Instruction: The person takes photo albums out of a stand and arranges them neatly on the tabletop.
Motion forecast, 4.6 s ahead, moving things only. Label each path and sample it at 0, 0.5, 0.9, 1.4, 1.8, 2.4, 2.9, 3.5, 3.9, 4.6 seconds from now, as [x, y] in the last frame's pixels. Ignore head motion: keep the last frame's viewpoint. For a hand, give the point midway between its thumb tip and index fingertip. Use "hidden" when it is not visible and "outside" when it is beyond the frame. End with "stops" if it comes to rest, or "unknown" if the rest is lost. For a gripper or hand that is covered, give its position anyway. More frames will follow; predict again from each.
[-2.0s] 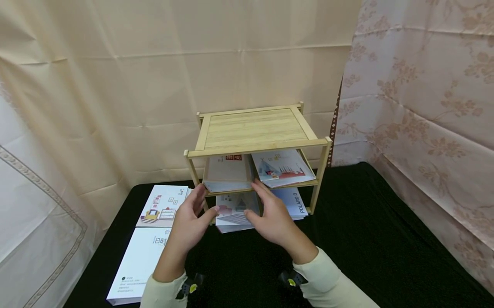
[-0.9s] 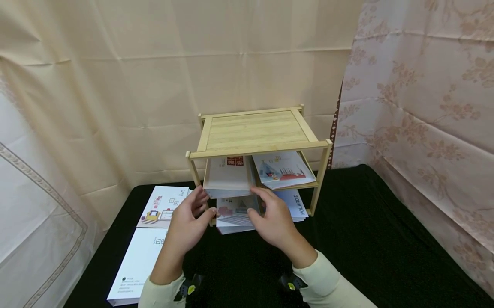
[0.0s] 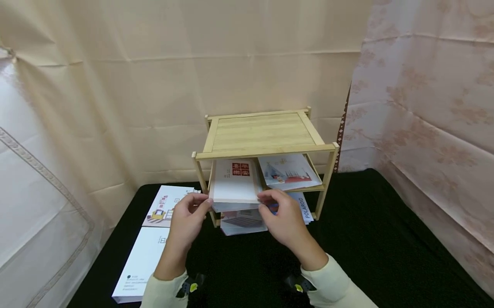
beige album stack with red characters: [235, 181] [235, 181] [236, 183] [240, 188] [241, 197] [242, 207] [238, 218] [233, 240] [230, 248] [217, 258]
left hand: [212, 197] [213, 197] [215, 200] [220, 207] [223, 215] [222, 205] [219, 217] [215, 234] [210, 242] [198, 258]
right hand: [258, 201] [259, 201] [261, 200] [264, 200] [261, 200] [258, 212] [256, 222] [251, 244] [246, 253] [237, 269]

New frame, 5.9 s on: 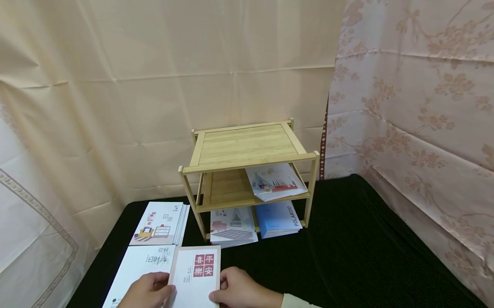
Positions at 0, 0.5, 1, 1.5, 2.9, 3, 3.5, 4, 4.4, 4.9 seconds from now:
left hand: [177, 283] [177, 284] [178, 284] [178, 278] [205, 239] [208, 234] [219, 218] [227, 206] [240, 201] [252, 202]
right hand: [213, 293] [213, 295] [214, 295] [216, 294] [231, 264] [233, 260] [246, 241] [258, 225] [272, 212] [288, 196]

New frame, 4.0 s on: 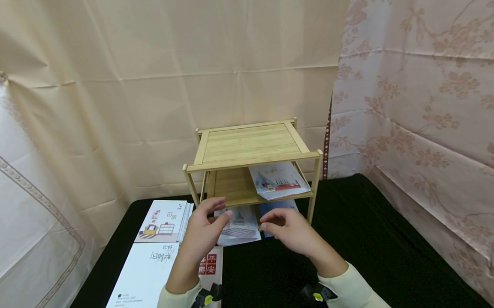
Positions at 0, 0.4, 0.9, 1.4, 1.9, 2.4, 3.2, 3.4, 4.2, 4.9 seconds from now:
white album stack with blue tent picture: [278, 180] [278, 180] [278, 180] [278, 180] [277, 179] [276, 179] [275, 182] [274, 184] [273, 191] [275, 191]
left hand: [230, 204] [243, 199] [255, 201] [259, 202] [262, 203] [262, 203] [257, 201] stops
right hand: [261, 223] [275, 211] [291, 194] [295, 189] [292, 191] [292, 193] [295, 193] [295, 193] stops

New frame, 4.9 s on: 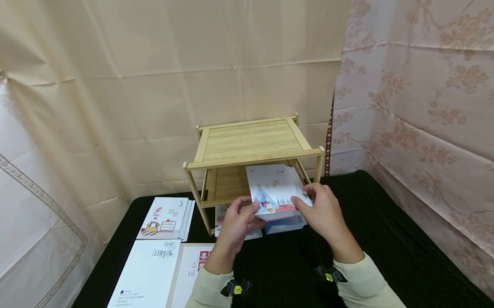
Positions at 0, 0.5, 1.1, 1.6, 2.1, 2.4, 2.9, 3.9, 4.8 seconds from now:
white album stack with blue tent picture: [276, 189] [278, 191] [277, 198] [278, 205] [278, 208] [277, 207] [275, 206] [269, 211] [264, 238]
left hand: [257, 200] [256, 200] [259, 203] [262, 208] [264, 208] [257, 204] [252, 202] [245, 209] [241, 234]
right hand: [299, 194] [301, 194] [300, 200] [301, 199] [299, 203] [299, 203] [296, 200] [285, 210] [279, 233]

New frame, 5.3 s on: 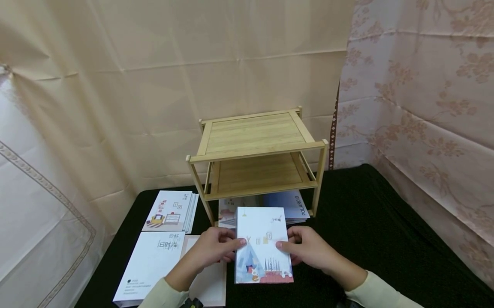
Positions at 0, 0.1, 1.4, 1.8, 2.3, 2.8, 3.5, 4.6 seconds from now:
white album stack with blue tent picture: [263, 244] [262, 246] [260, 261] [259, 262] [257, 263] [255, 264] [244, 271] [244, 271]
left hand: [243, 241] [243, 244] [241, 263] [240, 263] [238, 262] [236, 259] [224, 234] [229, 228]
right hand: [278, 242] [277, 246] [274, 264] [273, 266] [271, 266] [270, 262] [264, 234] [256, 229]

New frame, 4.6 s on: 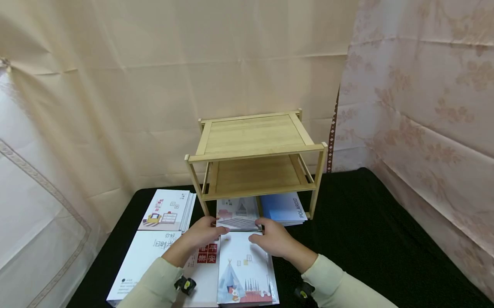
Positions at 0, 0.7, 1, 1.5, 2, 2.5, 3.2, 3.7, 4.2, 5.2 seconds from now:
red-spined album stack with pink chair picture: [238, 213] [239, 211] [239, 212] [240, 215] [245, 220] [249, 226] [264, 234] [277, 244] [287, 255] [300, 260]
left hand: [226, 229] [224, 217] [222, 217] [222, 220] [224, 223] [229, 232] [242, 237] [252, 245] [261, 257] [276, 265]
right hand: [253, 230] [255, 218] [257, 217] [259, 218] [263, 214] [264, 220] [278, 230] [292, 240] [302, 249] [315, 256]

